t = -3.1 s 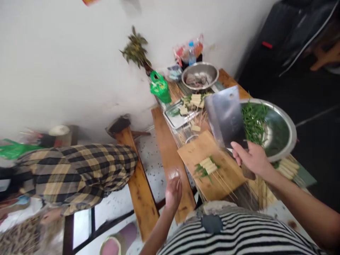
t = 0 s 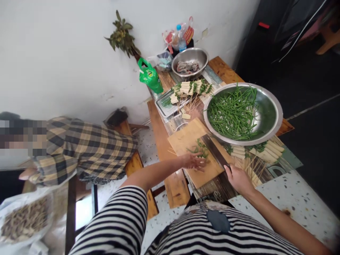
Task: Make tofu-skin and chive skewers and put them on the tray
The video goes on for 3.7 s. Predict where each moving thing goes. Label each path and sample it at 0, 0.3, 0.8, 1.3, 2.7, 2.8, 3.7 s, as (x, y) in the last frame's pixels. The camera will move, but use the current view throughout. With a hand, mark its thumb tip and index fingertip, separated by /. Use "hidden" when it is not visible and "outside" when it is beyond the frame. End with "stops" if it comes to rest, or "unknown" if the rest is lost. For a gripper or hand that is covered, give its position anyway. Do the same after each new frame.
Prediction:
steel cleaver: (215, 151) (211, 162) (206, 161) (206, 160) (227, 166) (228, 169) (213, 160)
skewered tofu-skin chive rolls: (198, 157) (198, 161) (196, 162) (196, 161) (195, 167) (193, 163) (188, 130)
left hand: (197, 171)/(205, 175) (199, 166)/(192, 154) (200, 165)/(195, 156) (200, 164)/(196, 157) (185, 166)/(188, 164) (183, 163)/(186, 160) (209, 152)/(203, 141)
right hand: (226, 167)/(228, 171) (223, 172)/(227, 175) (222, 170)/(226, 173) (222, 169)/(225, 173) (239, 185)/(238, 186) (239, 185)/(239, 187) (214, 170)/(213, 184)

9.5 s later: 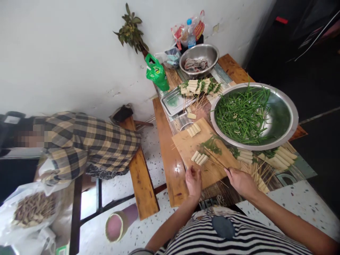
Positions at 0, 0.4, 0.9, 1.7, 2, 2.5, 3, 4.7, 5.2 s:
steel cleaver: (215, 159) (210, 160) (209, 159) (207, 160) (207, 159) (200, 153) (222, 150) hidden hidden
skewered tofu-skin chive rolls: (200, 158) (200, 159) (200, 158) (200, 159) (200, 159) (200, 159) (187, 149) (194, 131) (194, 131)
pile of chive trimmings: (211, 145) (211, 145) (211, 145) (211, 145) (211, 145) (211, 145) (211, 145) (234, 111) hidden
left hand: (199, 169)/(192, 161) (203, 162)/(196, 153) (203, 161)/(197, 153) (201, 161)/(197, 154) (202, 161)/(197, 155) (203, 161)/(197, 154) (185, 153)/(186, 143) (240, 112)/(240, 108) (200, 90)/(196, 88)
right hand: (226, 170)/(230, 175) (224, 170)/(228, 174) (223, 169)/(227, 175) (224, 171)/(225, 175) (225, 170)/(225, 173) (214, 162)/(216, 166) (232, 167)/(234, 172) unknown

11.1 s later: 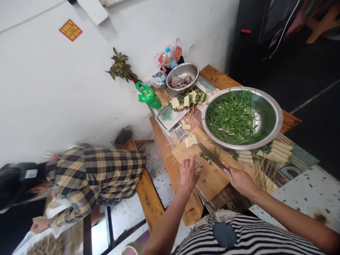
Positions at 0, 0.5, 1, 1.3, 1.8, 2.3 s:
steel cleaver: (211, 156) (237, 176) (231, 169) (219, 169) (264, 139) (231, 174)
skewered tofu-skin chive rolls: (195, 167) (195, 151) stops
pile of chive trimmings: (212, 155) (212, 155) (211, 156) (209, 161) hidden hidden
left hand: (194, 170)/(194, 156) (197, 155)/(206, 152) (211, 162)/(202, 154) (208, 161)/(204, 155) (230, 131)/(232, 122) (184, 161)/(182, 145)
right hand: (226, 172)/(230, 176) (247, 191)/(252, 207) (234, 181)/(235, 197) (225, 183)/(228, 197) (269, 167)/(268, 176) (242, 193)/(241, 198)

